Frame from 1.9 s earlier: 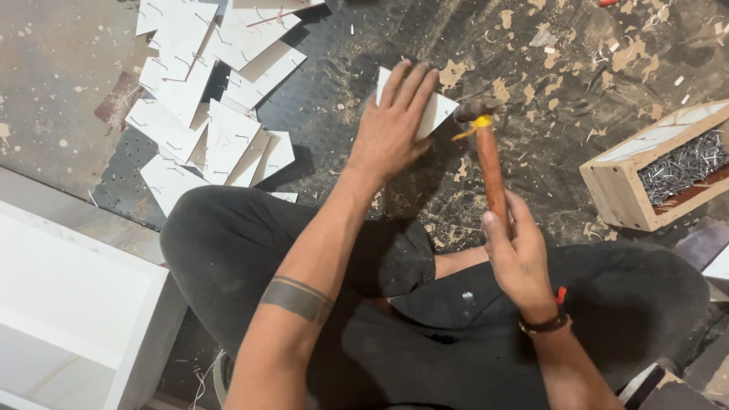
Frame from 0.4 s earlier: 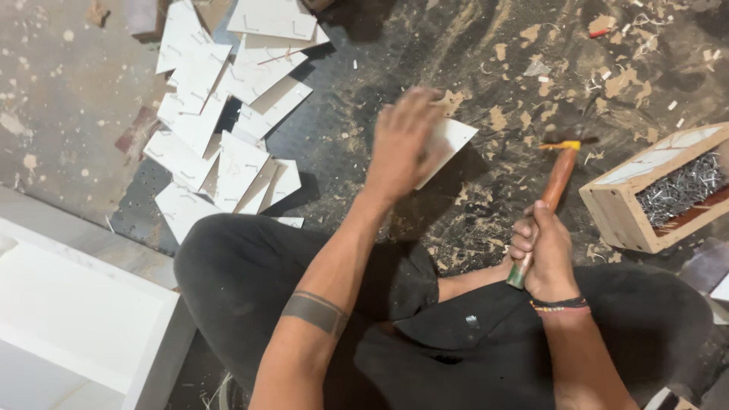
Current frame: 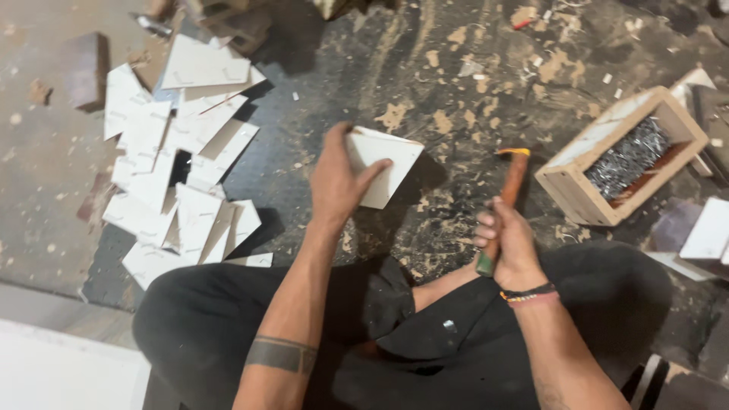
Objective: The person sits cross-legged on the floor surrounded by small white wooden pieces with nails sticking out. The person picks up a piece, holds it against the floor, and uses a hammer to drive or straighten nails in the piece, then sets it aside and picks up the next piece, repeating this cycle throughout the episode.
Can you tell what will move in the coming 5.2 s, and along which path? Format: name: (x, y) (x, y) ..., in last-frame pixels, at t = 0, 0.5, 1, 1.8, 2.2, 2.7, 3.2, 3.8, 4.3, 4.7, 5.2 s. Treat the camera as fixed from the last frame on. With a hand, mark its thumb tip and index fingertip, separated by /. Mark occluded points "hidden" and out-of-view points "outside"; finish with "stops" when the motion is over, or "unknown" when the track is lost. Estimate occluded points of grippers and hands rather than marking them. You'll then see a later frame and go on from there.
hammer with wooden handle and yellow band: (509, 194) (498, 191) (495, 195) (442, 226) (426, 227) (435, 227) (434, 227) (464, 209) (436, 197) (457, 196) (444, 190)
tapered white wooden box piece: (379, 164) (417, 161) (417, 161) (407, 148) (395, 126) (392, 125) (397, 125) (402, 109) (408, 96) (407, 93) (373, 138)
left hand: (387, 163)/(346, 125) (356, 150)/(349, 130) (410, 243)/(406, 226) (389, 207)/(385, 194) (362, 159)/(362, 149) (384, 170)/(384, 156) (386, 169)/(390, 158) (400, 152)/(403, 126) (404, 140)/(402, 106) (397, 91)/(388, 59) (354, 128)/(345, 129)
right hand: (498, 201)/(491, 208) (487, 199)/(480, 205) (485, 201)/(482, 208) (439, 239)/(420, 242) (433, 238)/(410, 242) (434, 241)/(418, 243) (433, 242)/(419, 245) (448, 242)/(448, 226) (436, 230)/(452, 205) (450, 232)/(451, 221) (435, 228)/(436, 217)

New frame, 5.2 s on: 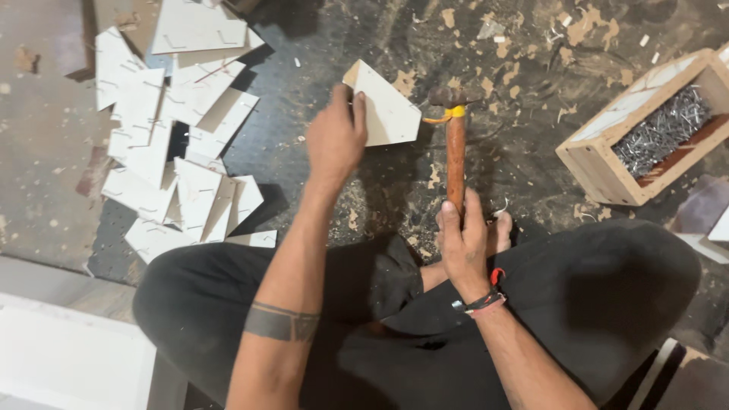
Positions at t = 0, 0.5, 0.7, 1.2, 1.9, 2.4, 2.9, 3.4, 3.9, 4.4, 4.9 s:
hammer with wooden handle and yellow band: (456, 165) (477, 172) (497, 133) (546, 183) (446, 168) (433, 179) (434, 185) (435, 175) (442, 171) (454, 170) (437, 173)
tapered white wooden box piece: (380, 108) (384, 106) (384, 106) (383, 106) (375, 109) (375, 106) (374, 107) (374, 105) (374, 103) (370, 103) (365, 99)
left hand: (359, 97)/(349, 99) (364, 96)/(358, 101) (367, 95)/(359, 97) (367, 94)/(357, 99) (386, 154)/(355, 104) (385, 156)/(360, 99) (375, 148)/(365, 123) (375, 146)/(367, 117) (374, 146)/(366, 118) (374, 141)/(367, 116) (370, 140)/(364, 114)
right hand: (445, 206)/(446, 194) (488, 207)/(445, 198) (470, 179)/(462, 172) (497, 210)/(483, 191) (427, 199)/(434, 196) (427, 218)/(431, 198) (434, 207)/(441, 191) (429, 206)/(433, 191) (437, 208)/(437, 202) (449, 206)/(449, 195) (435, 202)/(437, 196)

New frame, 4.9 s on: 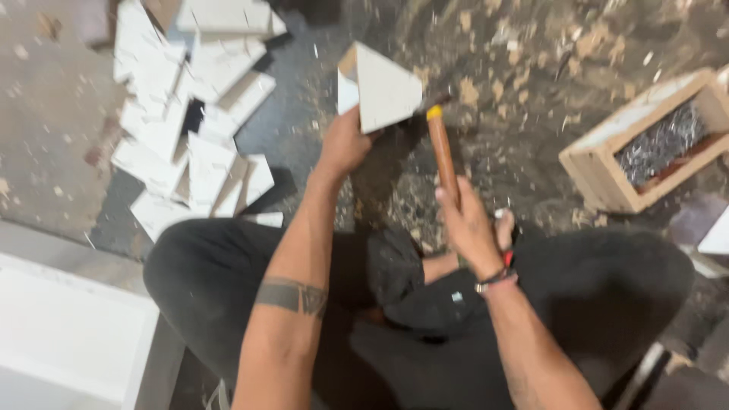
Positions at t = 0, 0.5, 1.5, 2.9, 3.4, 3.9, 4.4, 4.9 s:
hammer with wooden handle and yellow band: (444, 163) (412, 171) (421, 168) (406, 182) (465, 151) (467, 153) (499, 148) (538, 141)
tapered white wooden box piece: (379, 88) (379, 86) (376, 90) (376, 93) (371, 108) (407, 128) stops
left hand: (381, 127)/(377, 102) (385, 126)/(376, 111) (382, 133)/(376, 114) (380, 136)/(375, 115) (385, 141)/(370, 128) (410, 165)/(404, 150) (400, 169)/(396, 154) (398, 171)/(394, 158)
right hand: (441, 191)/(443, 186) (412, 199)/(417, 190) (421, 205)/(419, 214) (407, 218)/(406, 225) (456, 183)/(445, 184) (459, 188)/(453, 193) (482, 189)/(474, 190) (508, 182)/(498, 184)

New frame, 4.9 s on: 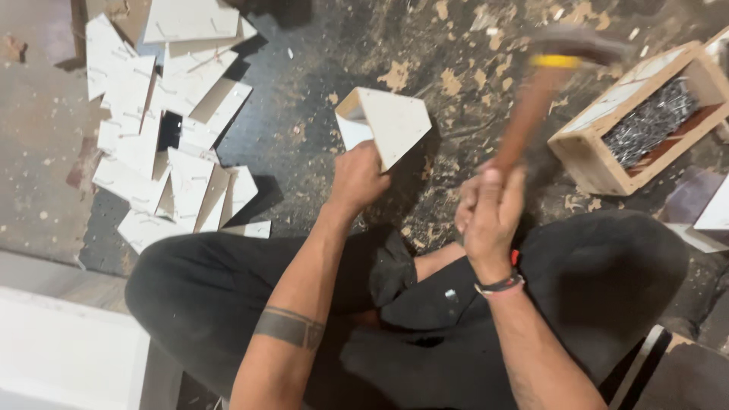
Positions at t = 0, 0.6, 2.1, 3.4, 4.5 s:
hammer with wooden handle and yellow band: (518, 131) (431, 151) (441, 153) (461, 149) (450, 125)
left hand: (385, 169)/(380, 156) (387, 170)/(386, 158) (386, 167)/(381, 157) (378, 167)/(380, 149) (383, 131)/(365, 113)
right hand: (491, 175)/(483, 178) (422, 173)/(432, 179) (433, 179)/(435, 188) (455, 174)/(447, 186) (438, 152)/(437, 157)

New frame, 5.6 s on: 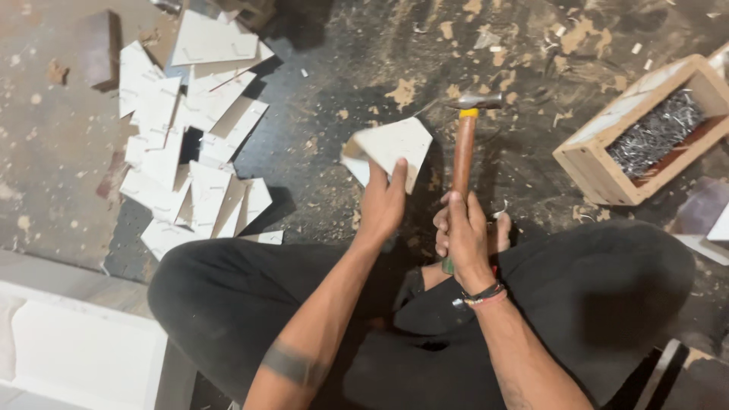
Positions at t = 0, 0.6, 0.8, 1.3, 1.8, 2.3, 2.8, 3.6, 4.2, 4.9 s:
hammer with wooden handle and yellow band: (462, 167) (441, 174) (452, 174) (448, 173) (459, 159) (466, 157) (506, 149) (465, 180) (551, 176) (456, 204)
tapered white wooden box piece: (390, 151) (403, 174) (404, 173) (403, 176) (401, 175) (404, 181) (405, 184) (408, 192) (406, 197) (404, 202)
left hand: (400, 156)/(381, 142) (381, 150)/(381, 142) (379, 147)/(383, 141) (377, 147)/(382, 142) (374, 148)/(378, 147) (376, 154)/(379, 152) (377, 157)/(379, 155) (380, 162)/(380, 159) stops
right hand: (457, 196)/(444, 204) (454, 199)/(447, 204) (461, 196)/(448, 208) (464, 204)/(455, 213) (474, 194)/(477, 208) (480, 197)/(481, 207) (500, 194)/(496, 200) (474, 219)/(479, 227) (525, 220)/(518, 219) (461, 240)/(464, 249)

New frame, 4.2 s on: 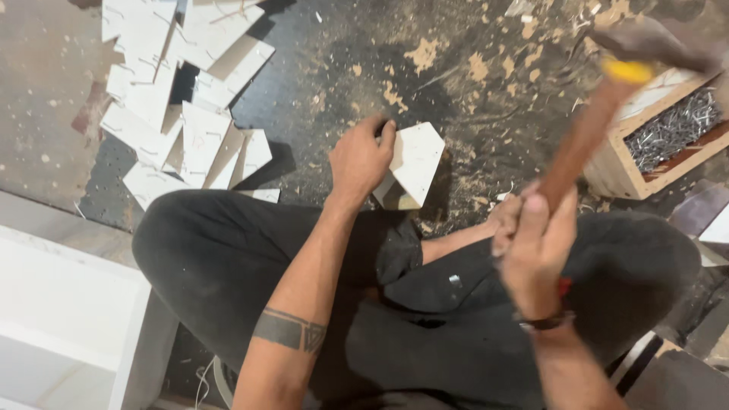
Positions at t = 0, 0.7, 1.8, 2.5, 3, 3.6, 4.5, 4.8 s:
hammer with wooden handle and yellow band: (573, 154) (462, 177) (484, 170) (499, 174) (457, 181) (468, 178) (514, 176) (503, 173)
tapered white wooden box piece: (412, 164) (410, 169) (419, 170) (420, 169) (421, 172) (424, 174) (427, 138) (409, 127)
left hand: (391, 124)/(387, 124) (391, 129)/(388, 126) (408, 156)/(413, 134) (401, 153)/(408, 106) (404, 153)/(415, 109) (407, 156)/(422, 127) (415, 135)/(415, 88) (378, 110)/(382, 85)
right hand: (539, 197)/(529, 196) (462, 214)/(463, 223) (482, 202)/(467, 209) (487, 219)/(486, 206) (489, 199)/(483, 203) (470, 206)/(461, 218) (502, 189)/(493, 199) (491, 190)/(482, 199)

